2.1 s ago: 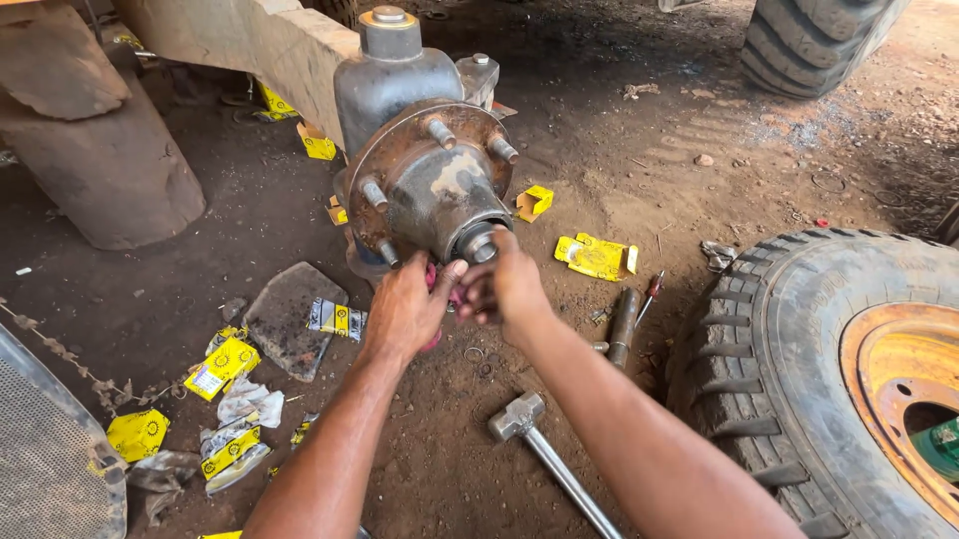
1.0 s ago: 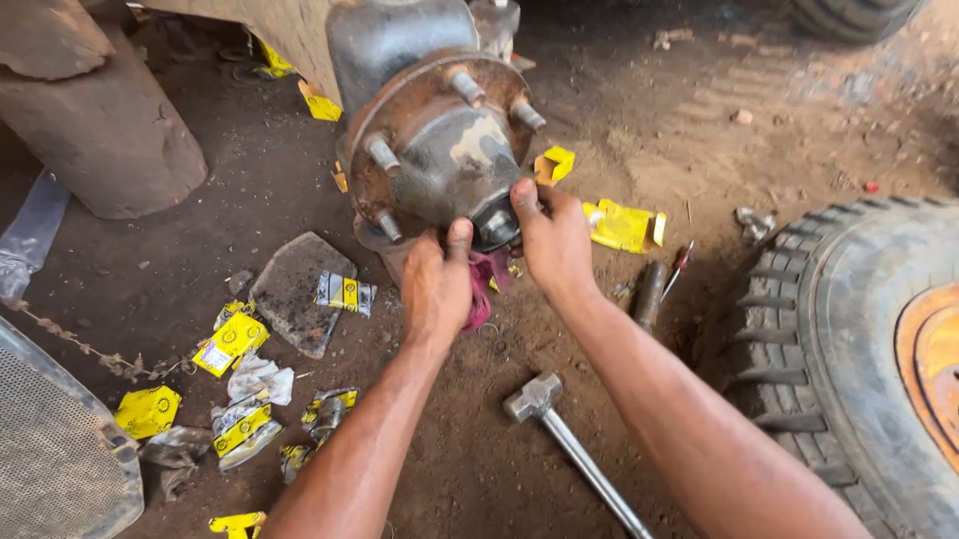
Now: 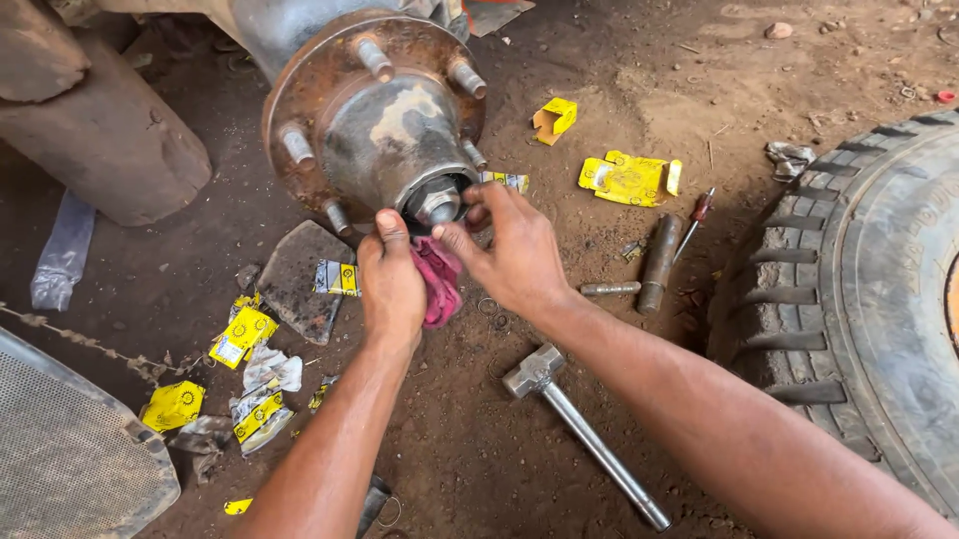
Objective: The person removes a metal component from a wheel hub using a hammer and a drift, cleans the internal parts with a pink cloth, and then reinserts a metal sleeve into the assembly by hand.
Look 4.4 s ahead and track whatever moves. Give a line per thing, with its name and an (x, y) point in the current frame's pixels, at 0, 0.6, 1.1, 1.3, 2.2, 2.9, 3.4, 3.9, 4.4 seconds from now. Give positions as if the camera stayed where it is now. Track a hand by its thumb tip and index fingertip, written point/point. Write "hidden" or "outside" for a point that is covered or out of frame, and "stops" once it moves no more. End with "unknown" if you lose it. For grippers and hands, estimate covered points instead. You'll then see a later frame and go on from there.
pink cloth: (437, 280) (427, 297) (435, 280) (436, 281) (433, 292) (429, 291) (451, 280) (472, 258) (469, 244)
large hex nut: (437, 204) (444, 210) (432, 213) (435, 212) (424, 224) (409, 231) (565, 224) (878, 291) hidden
rusty studded wheel hub: (387, 132) (393, 136) (388, 129) (392, 132) (388, 134) (384, 132) (391, 147) (407, 132) (404, 132)
left hand: (384, 209)/(418, 238) (392, 209)/(420, 233) (392, 206)/(412, 234) (397, 204)/(417, 231) (393, 207)/(418, 237) (386, 207)/(410, 236) (393, 214)/(411, 235) (400, 206)/(420, 206) (394, 203)/(410, 194)
right hand: (438, 232)/(469, 198) (419, 220)/(472, 189) (445, 249)/(466, 187) (445, 208)/(470, 213) (422, 238)/(452, 200) (444, 246)/(435, 201) (555, 238)/(570, 196) (864, 326)/(898, 292) (466, 226)/(485, 231)

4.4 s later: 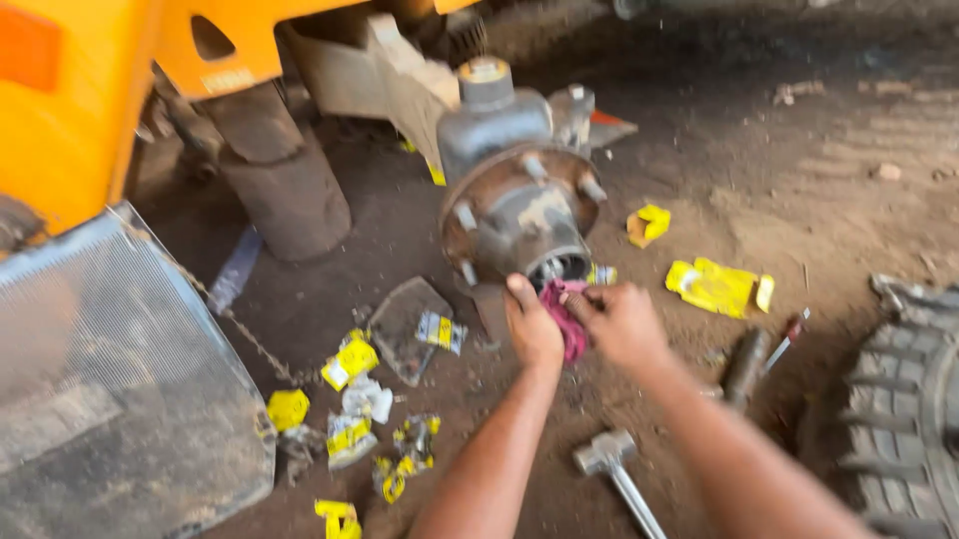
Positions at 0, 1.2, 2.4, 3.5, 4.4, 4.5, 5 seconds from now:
pink cloth: (566, 314) (545, 369) (524, 329) (514, 333) (544, 327) stops
left hand: (512, 274)/(519, 269) (514, 289)/(536, 283) (510, 247)/(529, 251) (507, 270)/(529, 269) (519, 286)/(490, 270) (519, 282)/(490, 270) (511, 284)/(491, 279)
right hand: (568, 299)/(581, 305) (535, 283)/(565, 279) (537, 290)/(559, 270) (541, 279)/(553, 274) (551, 270)/(568, 263) (553, 269)/(570, 264) (553, 270)/(573, 275)

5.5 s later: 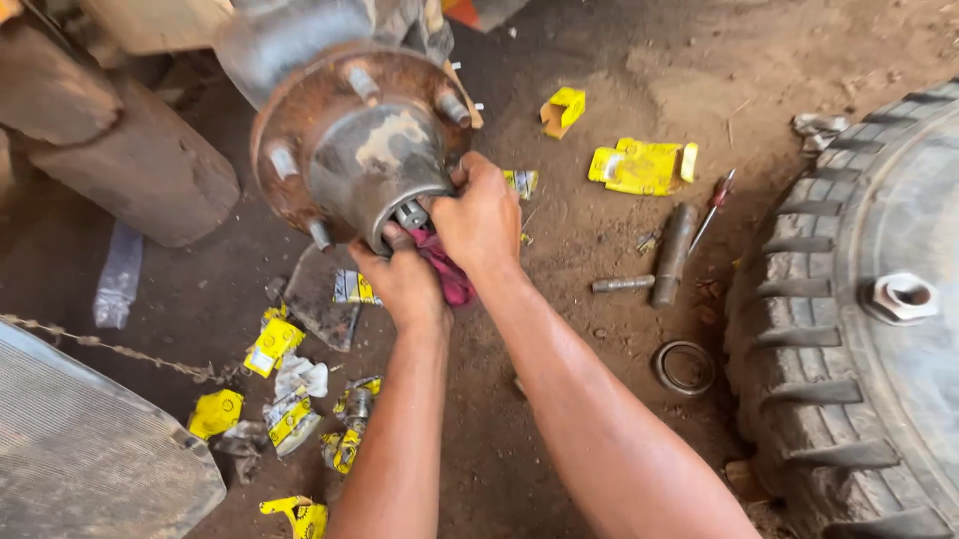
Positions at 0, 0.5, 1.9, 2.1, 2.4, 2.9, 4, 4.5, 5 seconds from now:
pink cloth: (447, 269) (441, 269) (428, 274) (438, 269) (447, 263) (460, 255) (418, 262) (428, 271) (403, 259)
split metal pipe drift: hidden hidden hidden hidden hidden hidden (544, 322) (690, 291) outside
rusty studded wheel hub: (372, 156) (360, 151) (371, 155) (397, 193) hidden hidden (385, 192) (373, 177) (373, 162)
left hand: (389, 220)/(372, 215) (382, 220)/(358, 215) (363, 200)/(414, 188) (362, 193)/(408, 176) unknown
right hand: (428, 199)/(454, 187) (424, 190)/(451, 162) (430, 189)/(461, 158) (438, 192)/(454, 181) (516, 225)/(511, 228) (398, 488)/(396, 483) (523, 309)/(556, 277) (724, 286)/(737, 218) outside

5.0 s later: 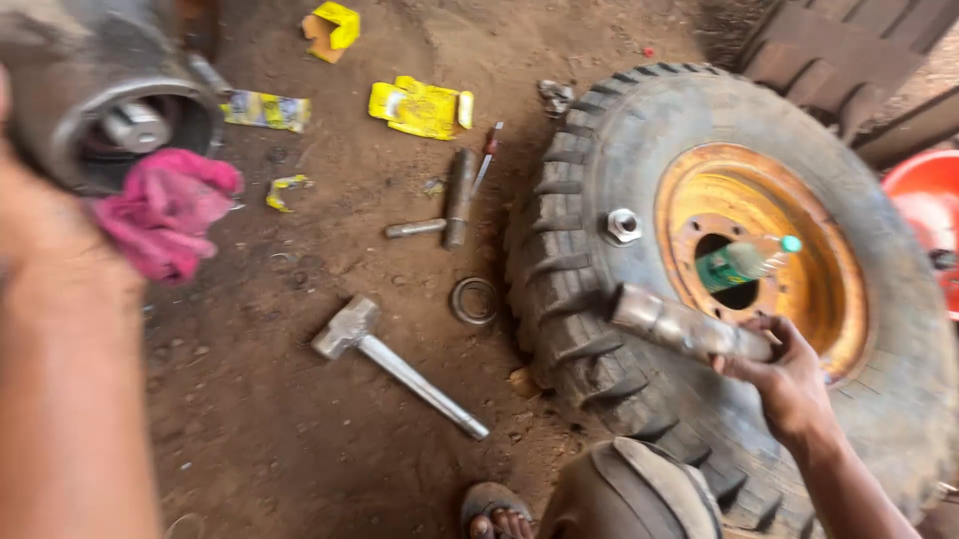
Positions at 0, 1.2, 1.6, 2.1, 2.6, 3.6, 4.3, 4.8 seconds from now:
pink cloth: (168, 210) (182, 241) (175, 237) (187, 223) (181, 230) (178, 234) (192, 233) (214, 276)
split metal pipe drift: (692, 329) (289, 281) (291, 285) (267, 224) (290, 226) (283, 239) (282, 238) (282, 225)
rusty studded wheel hub: (97, 67) (31, 51) (18, 40) (27, 24) (15, 37) (17, 45) (38, 44) (38, 39)
left hand: outside (47, 108)/(144, 105) (36, 100)/(125, 96) (52, 88)/(165, 105) (45, 96)/(120, 90) (44, 104)/(142, 103) (57, 98)/(140, 103) (83, 147)/(216, 176)
right hand: (724, 366)/(751, 334) (296, 338)/(303, 285) (277, 332)/(295, 278) (228, 254)/(280, 227) (249, 242)/(317, 210) (238, 256)/(287, 217) (240, 253)/(249, 245) (231, 234)/(254, 232)

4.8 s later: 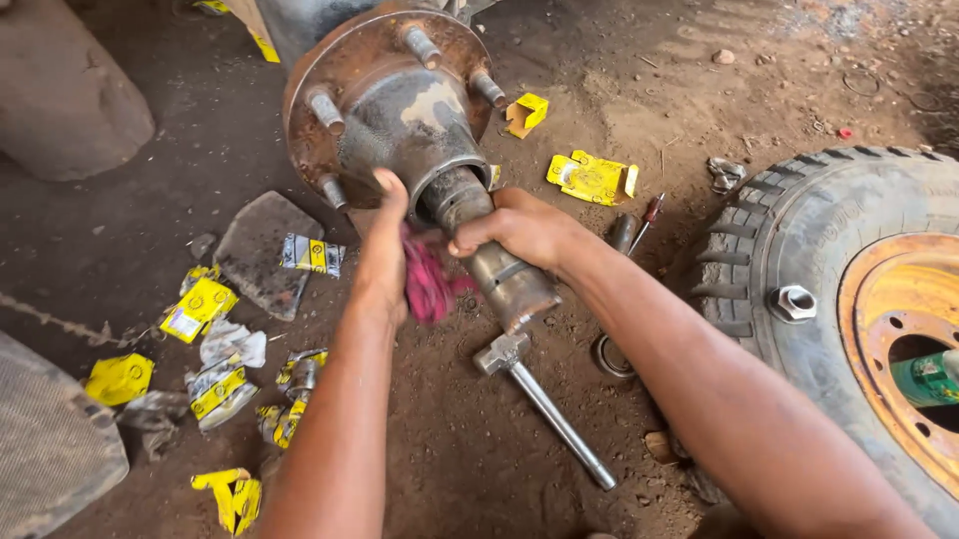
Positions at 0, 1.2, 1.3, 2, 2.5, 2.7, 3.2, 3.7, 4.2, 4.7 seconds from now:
pink cloth: (429, 279) (509, 351) (509, 350) (497, 323) (500, 323) (483, 318) (504, 316) (486, 298) (487, 304) (476, 296)
split metal pipe drift: (489, 247) (499, 256) (498, 257) (499, 236) (500, 241) (493, 241) (510, 244) (507, 233) (501, 233) (496, 229)
steel hammer: (536, 398) (539, 404) (535, 401) (613, 380) (635, 427) (556, 319) (654, 427) (542, 300) (569, 366) (532, 305)
left hand: (385, 180)/(439, 207) (530, 256)/(514, 253) (530, 257)/(513, 253) (521, 225)/(507, 225) (519, 223)/(505, 224) (517, 219)/(505, 219) (525, 213)/(504, 204) (516, 200)/(496, 192) (516, 207)/(496, 207) (510, 208)/(490, 217)
right hand: (460, 248)/(464, 250) (543, 432)/(558, 411) (548, 427)/(559, 407) (574, 376)/(573, 375) (550, 332)/(546, 313) (555, 332)/(553, 317) (565, 340)/(564, 324) (526, 309)/(530, 298) (561, 352)/(560, 339) (513, 318)/(523, 287)

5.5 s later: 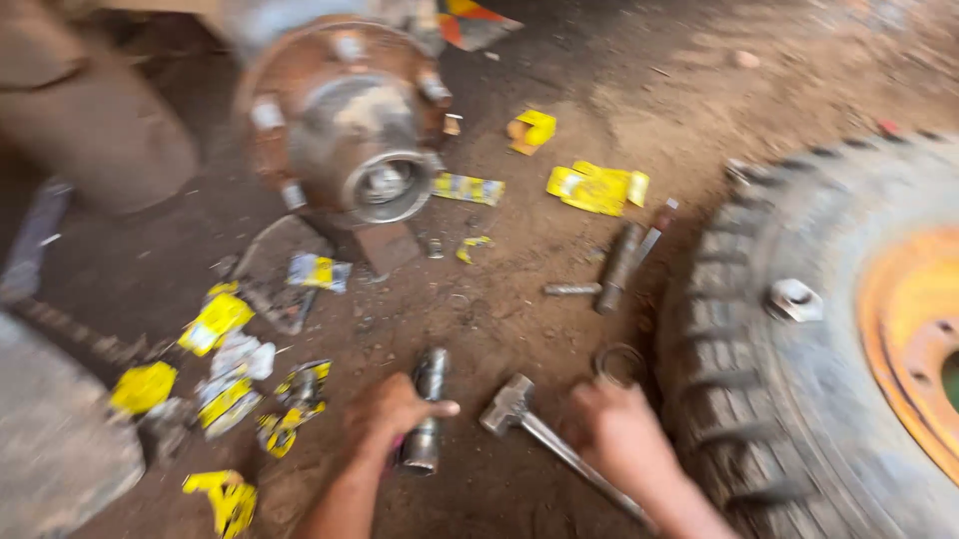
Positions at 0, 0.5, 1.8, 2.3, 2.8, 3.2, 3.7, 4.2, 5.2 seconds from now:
pink cloth: (396, 446) (295, 339) (357, 286) (357, 286) (361, 282) (354, 290) (339, 305) (328, 318) (317, 327)
large hex nut: (794, 301) (761, 308) (353, 210) (370, 210) (360, 204) (360, 204) (369, 201) (374, 206) (372, 198)
split metal pipe drift: (426, 412) (399, 446) stops
left hand: (447, 415)/(405, 407) (316, 251)/(324, 261) (282, 176)/(356, 182) (286, 179)/(355, 179) (294, 175)/(348, 181) (292, 177)/(351, 186) (295, 193)/(360, 219) (290, 208)/(346, 243) (287, 221)/(337, 241)
right hand: (586, 442)/(583, 419) (738, 309)/(771, 312) (363, 188)/(385, 209) (383, 197)/(387, 228) (403, 183)/(393, 249) (398, 190)/(381, 245) (372, 197)/(383, 227) (396, 192)/(383, 244) (364, 188)/(381, 215)

